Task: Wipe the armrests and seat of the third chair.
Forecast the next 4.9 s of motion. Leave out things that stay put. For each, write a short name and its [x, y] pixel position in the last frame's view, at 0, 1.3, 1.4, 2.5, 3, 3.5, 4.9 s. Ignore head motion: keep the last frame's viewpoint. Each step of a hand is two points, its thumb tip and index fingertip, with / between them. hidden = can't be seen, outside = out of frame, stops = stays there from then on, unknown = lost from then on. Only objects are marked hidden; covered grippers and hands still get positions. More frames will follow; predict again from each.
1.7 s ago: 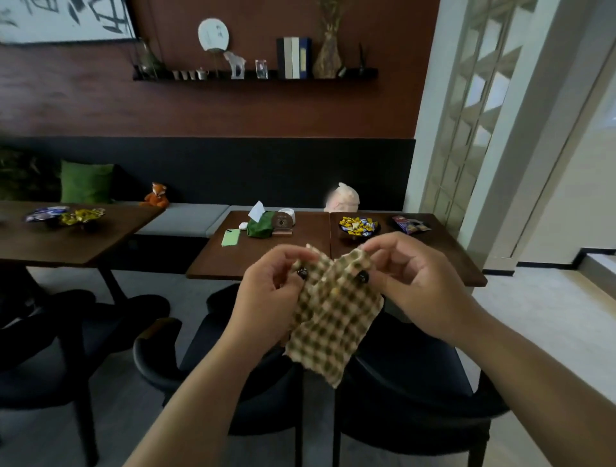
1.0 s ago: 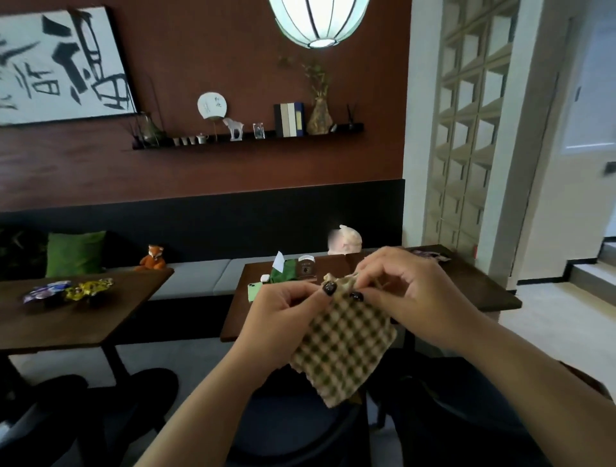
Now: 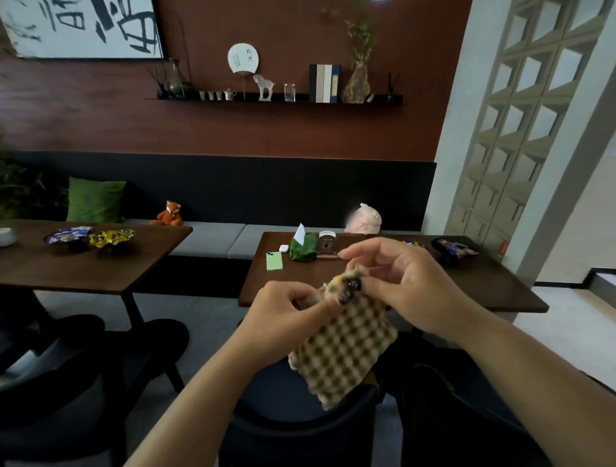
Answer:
green and beige checkered cloth: [343, 342] [358, 365] [364, 364] [408, 327] [424, 344] [427, 361] [367, 357]
left hand: [352, 299]/[329, 320] [351, 335]/[347, 323] [354, 342]/[357, 322] [354, 303]/[349, 293] [354, 332]/[358, 327] [342, 351]/[348, 346] [352, 365]/[363, 370]
right hand: [353, 282]/[340, 259] [363, 330]/[379, 325] [366, 326]/[372, 322] [418, 312]/[416, 311] [409, 359]/[402, 359] [424, 373]/[433, 372] [358, 365]/[353, 356]

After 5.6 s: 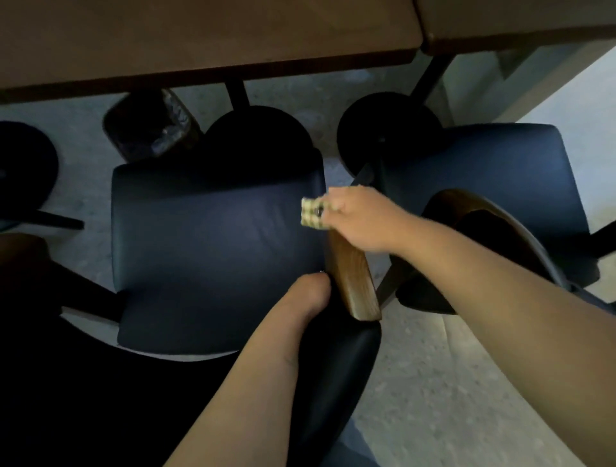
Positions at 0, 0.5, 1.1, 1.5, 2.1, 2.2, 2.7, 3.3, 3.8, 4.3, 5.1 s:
green and beige checkered cloth: [314, 213] [325, 197] [378, 223] [347, 236] [301, 253] [296, 228] [324, 189] [364, 186] [342, 225] [316, 334] [276, 407]
right hand: [322, 206]/[326, 218] [334, 192]/[342, 215] [372, 217]/[360, 227] [362, 239]/[344, 242] [307, 244]/[318, 237] [298, 219]/[311, 210] [330, 184]/[336, 201] [367, 207]/[371, 217] [354, 239]/[326, 227] [325, 343]/[347, 363] [269, 428]/[297, 405]

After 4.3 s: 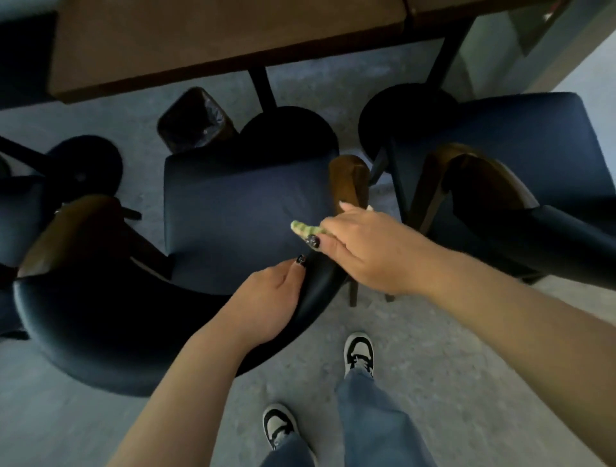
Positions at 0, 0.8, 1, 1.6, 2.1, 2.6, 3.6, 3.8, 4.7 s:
green and beige checkered cloth: [307, 230] [279, 286] [302, 246] [304, 248] [301, 254] [253, 337] [85, 334] [40, 313] [92, 262]
left hand: [296, 259]/[303, 277] [163, 306]/[165, 331] [180, 328]/[180, 343] [169, 334]/[182, 332] [170, 330]/[183, 330] [99, 294]/[112, 296] [76, 245]/[59, 206] [79, 243]/[62, 206] [72, 231]/[63, 204]
right hand: [313, 235]/[333, 255] [273, 296]/[296, 292] [301, 254]/[317, 260] [306, 249]/[321, 272] [307, 252]/[315, 280] [223, 328]/[235, 330] [49, 348]/[76, 315] [53, 318]/[54, 315] [101, 261]/[93, 273]

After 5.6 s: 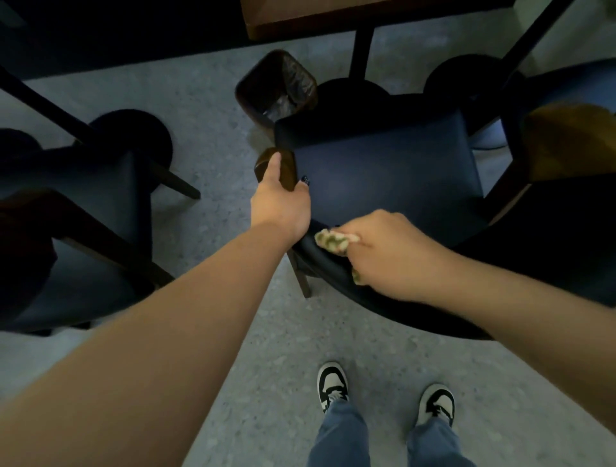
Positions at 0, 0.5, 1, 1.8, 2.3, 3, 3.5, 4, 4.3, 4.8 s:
green and beige checkered cloth: [337, 243] [350, 231] [340, 228] [361, 238] [397, 254] [406, 253] [432, 267] [404, 249] [467, 269] [519, 248]
left hand: [301, 177]/[275, 149] [297, 191]/[269, 186] [297, 198]/[274, 199] [296, 199]/[273, 199] [296, 198]/[273, 197] [300, 199]/[272, 198] [300, 203]/[268, 199] [308, 214]/[262, 199] [412, 246]/[375, 207] [460, 261]/[437, 275]
right hand: [354, 244]/[354, 263] [350, 248]/[340, 230] [352, 233]/[351, 242] [365, 235]/[369, 244] [430, 248]/[401, 255] [434, 249]/[419, 259] [475, 284]/[453, 286] [405, 250]/[412, 249] [487, 271]/[444, 270] [556, 241]/[514, 246]

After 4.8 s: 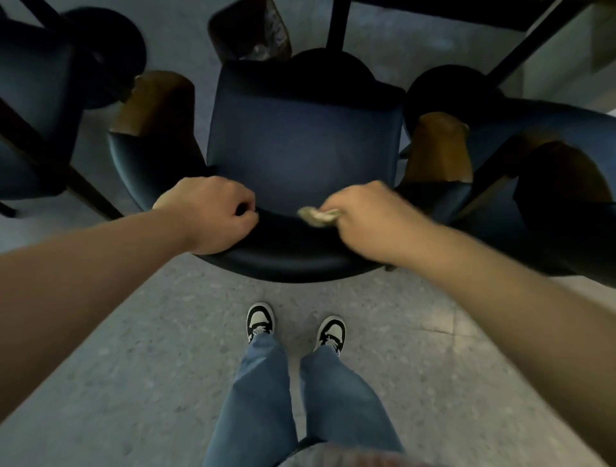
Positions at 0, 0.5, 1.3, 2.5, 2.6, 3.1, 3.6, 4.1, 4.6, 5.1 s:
green and beige checkered cloth: [319, 217] [415, 182] [316, 215] [271, 210] [267, 210] [331, 207] [291, 220] [321, 217] [356, 198] [373, 209]
left hand: [258, 210]/[247, 221] [261, 210]/[253, 218] [241, 194]/[242, 209] [246, 196]/[241, 215] [246, 196]/[241, 215] [244, 198]/[239, 215] [247, 194]/[243, 211] [246, 196]/[240, 215] stops
right hand: [344, 217]/[320, 216] [443, 175]/[411, 178] [331, 216]/[323, 223] [254, 211]/[255, 217] [277, 216]/[270, 222] [337, 208]/[340, 212] [320, 227]/[287, 234] [322, 214]/[335, 213] [351, 215]/[348, 208] [331, 229]/[330, 232]

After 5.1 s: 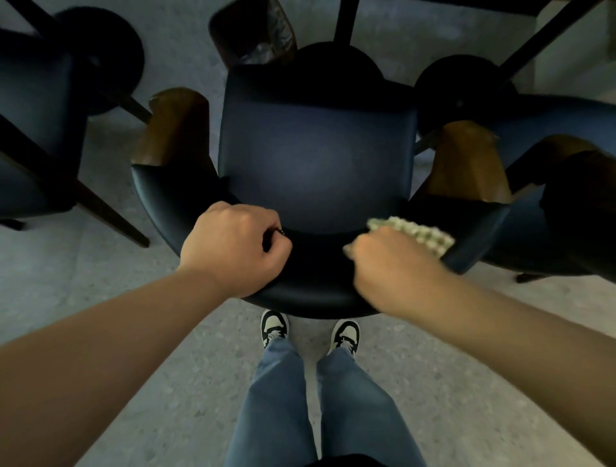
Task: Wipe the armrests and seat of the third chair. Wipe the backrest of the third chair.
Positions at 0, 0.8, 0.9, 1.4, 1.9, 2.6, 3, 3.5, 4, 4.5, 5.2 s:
green and beige checkered cloth: [409, 236] [325, 211] [296, 226] [349, 212] [348, 248] [359, 228] [472, 158] [370, 241] [333, 241] [330, 231] [171, 297]
left hand: [280, 230]/[271, 247] [279, 230]/[272, 245] [279, 229]/[273, 244] [278, 229]/[274, 244] [280, 230]/[274, 241] [279, 229]/[271, 243] [277, 227]/[274, 244] [280, 224]/[272, 240] [288, 229]/[281, 240] [280, 223]/[285, 232] [165, 180]/[177, 202]
right hand: [366, 257]/[363, 258] [301, 199]/[314, 213] [292, 225]/[303, 236] [363, 195]/[347, 206] [370, 234]/[322, 239] [379, 215]/[362, 214] [441, 182]/[435, 183] [341, 235]/[332, 236] [330, 229]/[332, 234] [341, 236]/[341, 226] [187, 313]/[181, 284]

